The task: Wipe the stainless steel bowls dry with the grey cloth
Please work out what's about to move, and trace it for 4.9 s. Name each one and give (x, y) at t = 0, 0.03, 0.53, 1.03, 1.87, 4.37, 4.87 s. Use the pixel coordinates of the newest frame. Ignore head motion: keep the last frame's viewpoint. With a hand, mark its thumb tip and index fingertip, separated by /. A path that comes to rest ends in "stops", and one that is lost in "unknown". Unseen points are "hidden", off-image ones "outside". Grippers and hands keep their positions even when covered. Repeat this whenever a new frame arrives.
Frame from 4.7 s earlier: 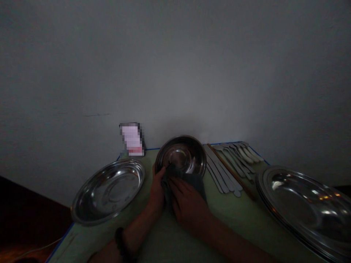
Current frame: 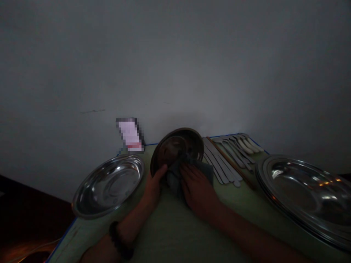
deep stainless steel bowl: (177, 155) (178, 155) (180, 154) (181, 156) (183, 158) (182, 159) (183, 161)
grey cloth: (189, 174) (189, 173) (192, 172) (189, 178) (196, 162) (185, 180) (194, 190)
right hand: (183, 182)/(177, 168) (183, 182)/(178, 167) (183, 181)/(179, 166) (181, 185)/(173, 171) (183, 168)/(184, 152) (171, 195)/(170, 183) (198, 177)/(193, 166)

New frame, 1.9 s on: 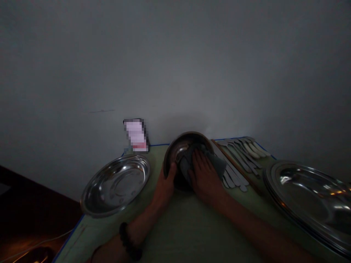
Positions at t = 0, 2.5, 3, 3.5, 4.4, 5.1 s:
deep stainless steel bowl: (189, 160) (188, 160) (189, 163) (190, 166) (200, 169) (200, 169)
grey cloth: (201, 164) (191, 182) (199, 192) (198, 180) (188, 167) (203, 161)
left hand: (173, 160)/(174, 157) (163, 161)/(174, 156) unknown
right hand: (188, 170)/(189, 154) (177, 197)/(175, 185) (203, 179)/(198, 168) (204, 197)/(197, 175) (196, 161)/(188, 165) (238, 124)/(231, 124)

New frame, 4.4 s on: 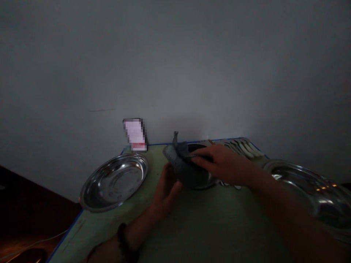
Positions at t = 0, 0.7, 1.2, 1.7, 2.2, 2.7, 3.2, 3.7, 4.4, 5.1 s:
grey cloth: (185, 164) (200, 159) (204, 176) (187, 178) (192, 177) (198, 165) (202, 166) (201, 168) (190, 144) (201, 146)
left hand: (180, 180)/(179, 163) (174, 165)/(174, 164) (179, 173)/(160, 156) (171, 190)/(161, 172) (172, 192)/(167, 177) (158, 177)/(158, 176) (175, 200)/(151, 163) (161, 179)/(166, 172) (151, 129)/(150, 133) (165, 127)/(167, 129)
right hand: (193, 158)/(186, 162) (233, 124)/(227, 124) (234, 162)/(229, 162) (207, 149)/(210, 135) (220, 145)/(209, 135) (223, 126)/(215, 123) (218, 141)/(212, 118) (223, 134)/(215, 122) (232, 131)/(222, 130) (248, 120)/(236, 118)

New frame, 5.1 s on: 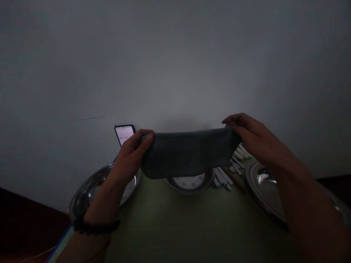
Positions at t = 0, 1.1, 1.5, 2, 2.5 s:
deep stainless steel bowl: (190, 173) (190, 173) (190, 173) (190, 173) (197, 174)
grey cloth: (189, 152) (196, 195) (177, 204) (193, 143) (194, 174)
left hand: (154, 135)/(157, 137) (173, 166)/(173, 159) (181, 167)/(172, 155) (176, 164)/(175, 154) (174, 171)/(175, 171)
right hand: (232, 126)/(221, 124) (201, 175)/(186, 169) (183, 176)/(181, 171) (202, 141)/(204, 139) (187, 176)/(188, 173)

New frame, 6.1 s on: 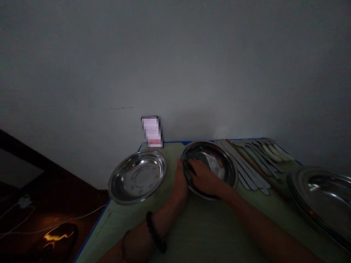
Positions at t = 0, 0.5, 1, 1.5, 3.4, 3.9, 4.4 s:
deep stainless steel bowl: (209, 170) (211, 171) (211, 173) (211, 173) (213, 173) (207, 170) (214, 178)
grey cloth: (193, 167) (198, 167) (198, 171) (197, 171) (208, 161) (205, 179) (221, 133)
left hand: (180, 159)/(190, 159) (188, 161)/(184, 150) (172, 161)/(163, 166) (171, 162)/(164, 165) (187, 162)/(194, 157) (180, 162)/(188, 156) (192, 163)/(197, 156)
right hand: (189, 169)/(185, 165) (191, 170)/(186, 168) (192, 170)/(189, 171) (190, 173)/(189, 173) (214, 159)/(207, 152) (209, 187)/(197, 180) (217, 143)/(214, 128)

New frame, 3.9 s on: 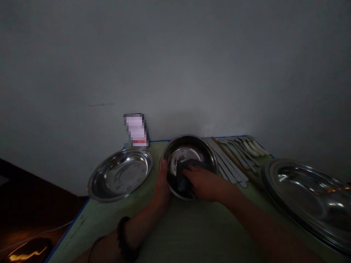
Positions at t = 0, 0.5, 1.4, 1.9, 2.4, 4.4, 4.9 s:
deep stainless steel bowl: (190, 167) (197, 174) (184, 159) (190, 159) (187, 152) (190, 160) (185, 154)
grey cloth: (188, 177) (199, 130) (202, 137) (191, 145) (208, 144) (192, 145) (206, 147)
left hand: (163, 160)/(174, 154) (175, 161)/(182, 154) (172, 166)/(163, 152) (182, 168)/(181, 161) (179, 164)/(176, 161) (185, 172)/(183, 160) unknown
right hand: (191, 184)/(181, 178) (196, 140)/(193, 125) (198, 141)/(200, 143) (208, 144)/(190, 136) (200, 143)/(200, 149) (210, 145)/(189, 136) (201, 147)/(201, 149)

